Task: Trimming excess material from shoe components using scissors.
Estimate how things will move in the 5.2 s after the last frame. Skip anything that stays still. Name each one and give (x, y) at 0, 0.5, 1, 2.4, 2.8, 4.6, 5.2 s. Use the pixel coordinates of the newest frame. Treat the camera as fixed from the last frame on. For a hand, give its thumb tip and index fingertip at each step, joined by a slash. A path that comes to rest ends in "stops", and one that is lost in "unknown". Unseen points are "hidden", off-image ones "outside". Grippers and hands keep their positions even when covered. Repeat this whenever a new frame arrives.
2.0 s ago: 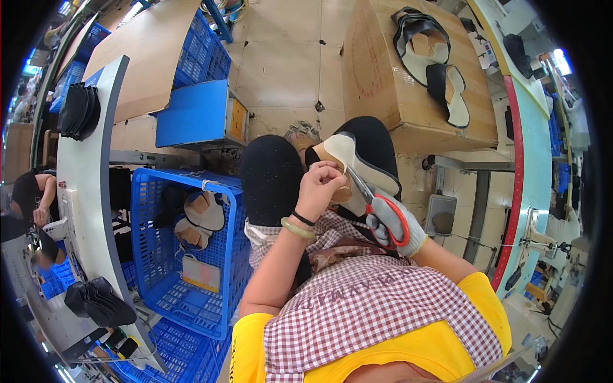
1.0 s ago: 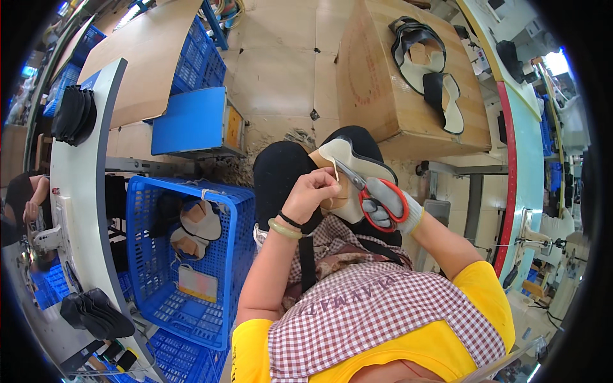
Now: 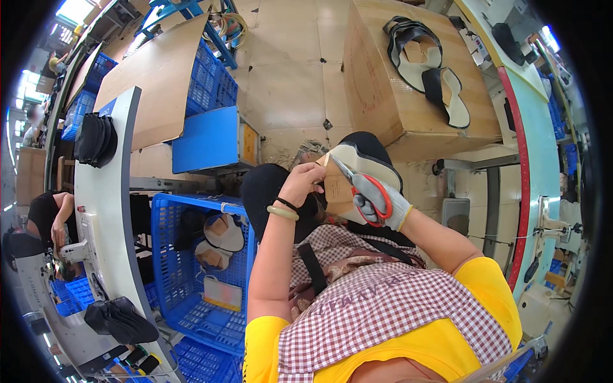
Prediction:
red-handled scissors: (355, 183) (332, 195) (354, 194) (418, 151) (484, 129) (492, 148) (275, 165)
black shoe upper with cream lining: (349, 177) (299, 166) (337, 177) (347, 178) (417, 111) (442, 95) (442, 95)
black shoe upper with cream lining: (223, 232) (223, 232) (223, 232) hidden hidden (242, 239) (215, 241)
left hand: (323, 167)/(324, 173) (304, 188)/(308, 192) (352, 232)/(351, 234) (331, 197)/(332, 184) (391, 138)/(388, 103) (233, 219)/(231, 217) (182, 262)/(182, 260)
right hand: (357, 178)/(354, 189) (341, 193)/(325, 192) (364, 191)/(354, 204) (402, 172)/(396, 138) (467, 126)/(477, 113) (391, 77)/(374, 85) (275, 185)/(264, 155)

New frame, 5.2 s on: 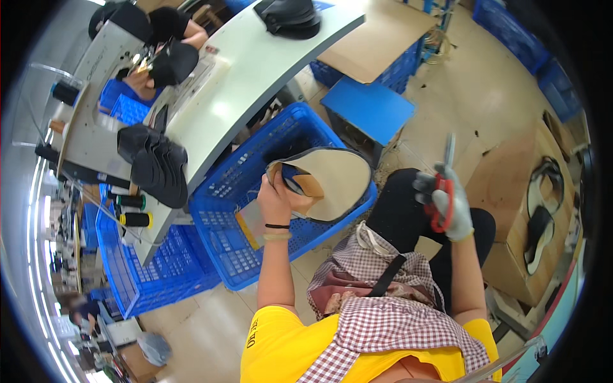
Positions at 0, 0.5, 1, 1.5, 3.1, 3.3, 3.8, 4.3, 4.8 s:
red-handled scissors: (444, 182) (498, 204) (494, 201) (509, 228) (453, 268) (452, 270) (445, 275) (453, 269) (451, 277)
black shoe upper with cream lining: (321, 184) (449, 207) (466, 232) (452, 215) (460, 217) (456, 217) (453, 219) (451, 223) (457, 230)
left hand: (283, 173)/(280, 171) (422, 176)/(433, 178) (439, 238)/(439, 229) (441, 235)/(433, 239) (439, 238)/(438, 236) (439, 237)/(436, 241) (441, 253)/(439, 257) (429, 272)/(429, 271) (414, 272)/(417, 270)
right hand: (437, 195)/(438, 166) (490, 195)/(497, 190) (495, 202)/(494, 203) (507, 221)/(506, 221) (462, 272)/(448, 257) (461, 275)/(448, 260) (456, 278)/(443, 263) (464, 269)/(449, 267) (459, 282)/(451, 268)

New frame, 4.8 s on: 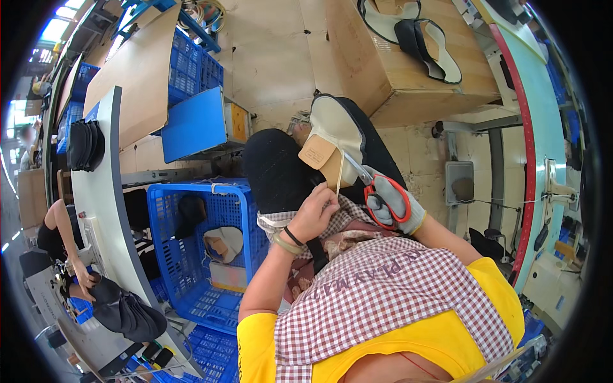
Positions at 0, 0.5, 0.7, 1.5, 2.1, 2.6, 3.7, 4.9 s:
red-handled scissors: (370, 182) (366, 182) (368, 178) (370, 165) (364, 160) (363, 156) (364, 154) (372, 164)
black shoe upper with cream lining: (333, 140) (328, 139) (329, 137) (331, 133) (331, 132) (331, 132) (342, 133) (349, 137)
left hand: (334, 211)/(333, 208) (323, 166)/(321, 165) (331, 167)/(328, 163) (345, 166)/(342, 165) (353, 175)/(352, 171) (355, 179)/(353, 177) (321, 128)/(325, 133) (334, 137)/(336, 143)
right hand: (380, 180)/(363, 173) (374, 182)/(359, 172) (375, 178)/(361, 169) (375, 164)/(365, 157) (365, 156)/(359, 154) (364, 145)/(364, 159) (371, 150)/(363, 161) (387, 153)/(365, 163)

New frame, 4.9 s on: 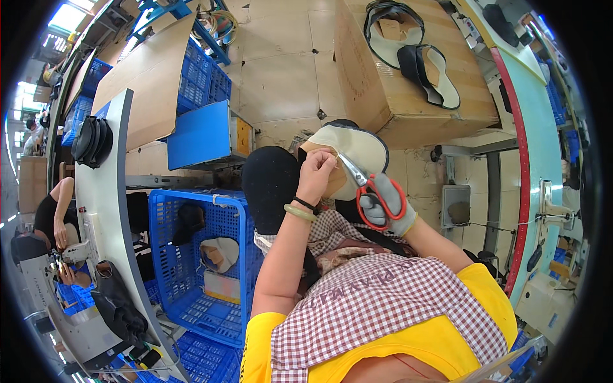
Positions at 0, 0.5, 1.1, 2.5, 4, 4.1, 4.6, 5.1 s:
red-handled scissors: (367, 186) (364, 183) (364, 164) (340, 155) (363, 166) (370, 166) (363, 170) (331, 148)
black shoe upper with cream lining: (348, 158) (345, 159) (339, 158) (330, 160) (327, 176) (335, 176) (331, 190) (357, 187)
left hand: (333, 158)/(335, 164) (334, 165)/(335, 169) (335, 171)/(333, 173) (313, 173)/(311, 176) (343, 224)/(345, 228) (318, 215)/(325, 215) (332, 222)/(334, 204) (325, 211)/(343, 197)
right hand: (382, 175)/(360, 184) (367, 177)/(359, 181) (366, 158)/(364, 170) (337, 140)/(341, 156) (378, 151)/(361, 170) (384, 154)/(368, 171) (365, 174)/(358, 180) (358, 156)/(334, 147)

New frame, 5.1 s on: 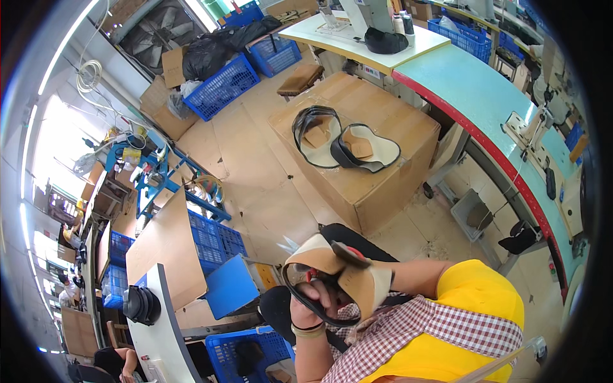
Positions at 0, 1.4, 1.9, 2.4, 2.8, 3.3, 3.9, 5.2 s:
red-handled scissors: (306, 265) (404, 120) (386, 134) (350, 162) (276, 266) (291, 260) (312, 221) (359, 280)
black shoe upper with cream lining: (335, 281) (358, 152) stops
black shoe upper with cream lining: (281, 372) (281, 372) (270, 376) (295, 362) outside (269, 323) (320, 266) (292, 270)
left hand: (303, 308)/(310, 295) (296, 369)/(292, 373) (290, 376)/(280, 382) (308, 368)/(306, 370) outside (254, 315)/(258, 307) (337, 289)/(324, 281) (317, 290)/(316, 288)
right hand: (327, 260)/(309, 263) (391, 120)/(392, 114) unknown

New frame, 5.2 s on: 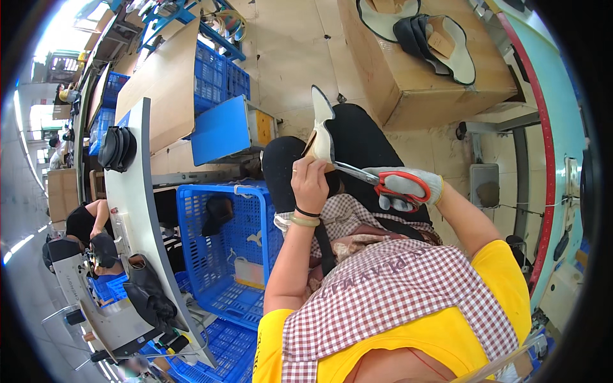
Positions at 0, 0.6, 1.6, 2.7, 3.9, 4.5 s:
red-handled scissors: (378, 179) (372, 170) (356, 170) (361, 185) (378, 192) (377, 188)
black shoe upper with cream lining: (320, 129) (317, 131) (316, 126) (326, 132) (343, 153) (349, 155)
left hand: (323, 166)/(324, 162) (316, 165)/(315, 163) (317, 160)/(316, 158) (343, 170)/(345, 170) (350, 170)/(342, 168) (358, 176)/(356, 177)
right hand: (387, 177)/(367, 171) (376, 166)/(360, 172) (361, 164)/(346, 166) (368, 179)/(356, 175) (386, 182)/(377, 193) (382, 181)/(382, 197)

